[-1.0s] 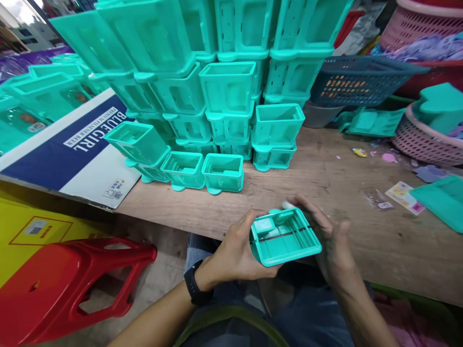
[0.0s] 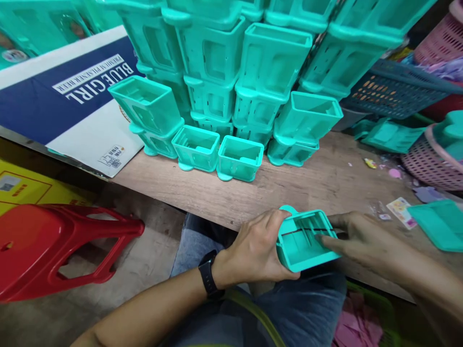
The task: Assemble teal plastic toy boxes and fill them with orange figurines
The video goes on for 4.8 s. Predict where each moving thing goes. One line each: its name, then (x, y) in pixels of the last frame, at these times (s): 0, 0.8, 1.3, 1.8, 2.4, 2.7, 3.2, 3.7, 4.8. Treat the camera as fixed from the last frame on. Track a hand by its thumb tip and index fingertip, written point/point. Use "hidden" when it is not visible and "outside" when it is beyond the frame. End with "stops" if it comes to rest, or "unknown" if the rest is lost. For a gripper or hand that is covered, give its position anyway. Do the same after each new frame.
teal plastic toy box: (307, 241) (305, 238) (304, 240) (300, 238) (293, 235) (285, 241) (313, 239) (297, 238) (323, 275)
left hand: (301, 274)/(296, 218) (295, 268)/(294, 215) (293, 264)/(295, 220) (289, 263)/(285, 215) (282, 240)/(281, 230) (289, 259)/(287, 220) (309, 274)/(304, 208) (306, 259)/(307, 214) (303, 290)/(300, 232)
right hand: (319, 236)/(327, 249) (330, 216)/(314, 216) (371, 222)/(309, 215) (355, 223)/(306, 212) (288, 222)/(276, 216) (308, 229)/(285, 216) (376, 225)/(320, 204) (316, 225)/(287, 208) (437, 289)/(335, 233)

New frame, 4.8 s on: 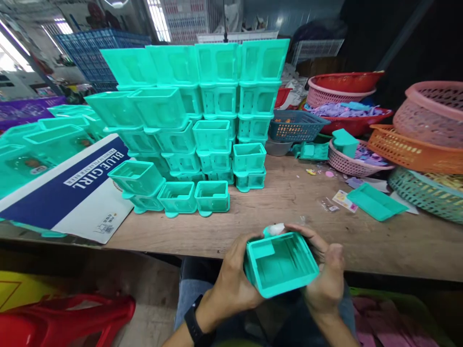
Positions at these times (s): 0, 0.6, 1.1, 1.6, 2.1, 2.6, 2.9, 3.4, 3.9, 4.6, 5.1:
teal plastic toy box: (281, 263) (269, 237) (264, 223) (245, 202) (245, 194) stops
plain teal box half: (376, 202) (376, 202) (376, 202) (376, 202) (379, 201) (361, 226) (370, 241) (358, 239) (350, 239) (359, 243) (331, 243)
teal box half with round tab: (345, 142) (345, 142) (345, 142) (345, 142) (345, 142) (345, 142) (345, 142) (343, 138) (343, 158) (290, 226) (284, 233)
left hand: (277, 285)/(260, 236) (273, 261)/(256, 224) (264, 251)/(250, 224) (261, 226)/(271, 212) (258, 213)/(256, 209) (293, 225)/(298, 220) (331, 177)/(340, 168) (355, 137)/(344, 133) (329, 178)/(340, 154) (273, 236)/(288, 237) (250, 239)/(277, 235)
right hand: (332, 242)/(285, 229) (297, 220)/(282, 210) (268, 242)/(265, 224) (282, 218)/(274, 210) (336, 183)/(341, 183) (406, 223)/(386, 215) (402, 223)/(388, 219) unknown

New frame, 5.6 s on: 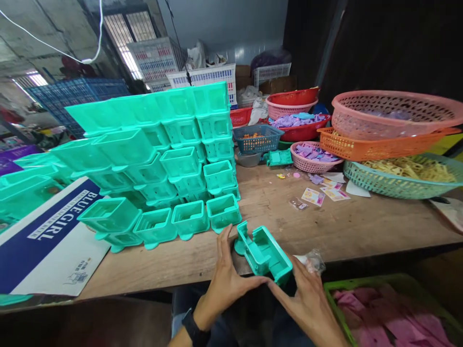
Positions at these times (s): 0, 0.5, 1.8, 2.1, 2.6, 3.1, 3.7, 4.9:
plain teal box half: (273, 254) hidden (266, 242) (267, 242) (269, 242) (267, 243) (265, 239) (258, 245)
left hand: (263, 279)/(233, 229) (257, 277)/(234, 226) (264, 284)/(242, 228) (261, 283)/(241, 228) (261, 280)/(244, 227) (270, 286)/(244, 228) (272, 286)/(246, 229) (262, 299)/(240, 230)

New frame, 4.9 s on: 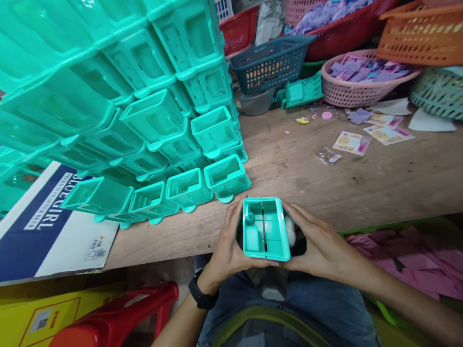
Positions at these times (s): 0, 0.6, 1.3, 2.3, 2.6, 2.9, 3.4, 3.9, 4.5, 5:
plain teal box half: (275, 228) (272, 227) (255, 232) (253, 239) (256, 240) (233, 263) (232, 255) (235, 256) (281, 275) (283, 235)
teal box half with round tab: (254, 228) (249, 223) (250, 218) (247, 223) (249, 216) (233, 231) (233, 230) (228, 222) (269, 239) (277, 212)
left hand: (280, 274)/(248, 198) (290, 268)/(246, 201) (265, 265)/(250, 212) (273, 253)/(244, 213) (270, 252)/(234, 207) (274, 249)/(246, 194) (278, 239)/(262, 213) (277, 250)/(237, 209) (287, 275)/(228, 218) (288, 249)/(272, 210)
right hand: (273, 256)/(270, 199) (271, 248)/(276, 198) (300, 182)/(266, 190) (288, 192)/(262, 204) (308, 188)/(284, 193) (256, 223)/(246, 200) (248, 215)/(249, 202) (333, 202)/(302, 173) (353, 206)/(287, 207) (308, 199)/(277, 200)

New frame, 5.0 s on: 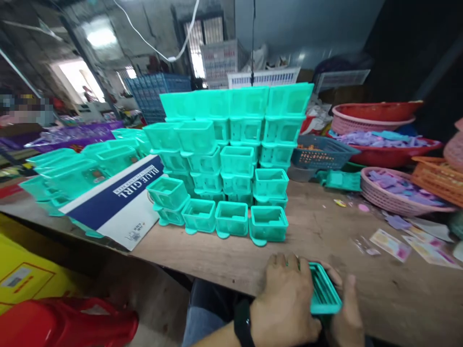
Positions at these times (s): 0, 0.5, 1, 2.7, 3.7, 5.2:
plain teal box half: (323, 297) (314, 290) (329, 282) (311, 215) stops
teal box half with round tab: (318, 273) (311, 264) (317, 258) (300, 220) stops
teal box half with round tab: (343, 180) (343, 180) (343, 180) (343, 180) (387, 327) (297, 276)
left hand: (315, 324)/(303, 271) (295, 301)/(290, 249) (306, 289)/(299, 257) (307, 264)/(316, 254) outside/(354, 293) (305, 309)/(292, 244)
right hand: (346, 275)/(308, 264) (350, 259)/(312, 247) (310, 285)/(310, 270) (343, 183)/(350, 181) (409, 315)/(404, 305) outside

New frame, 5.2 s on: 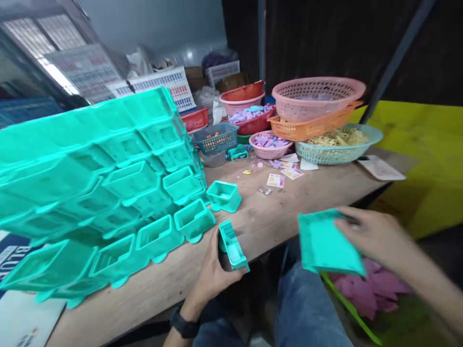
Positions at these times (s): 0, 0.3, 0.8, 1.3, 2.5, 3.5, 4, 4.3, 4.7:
teal box half with round tab: (232, 246) (231, 248) (232, 249) (229, 254) (229, 253) (230, 261) (229, 259) stops
plain teal box half: (329, 243) (250, 236) (244, 235) (244, 243) stops
right hand: (311, 214)/(309, 214) (240, 213)/(252, 223) (250, 264)/(234, 212) (255, 271)/(233, 216) (250, 273)/(238, 212) (250, 274)/(237, 221) unknown

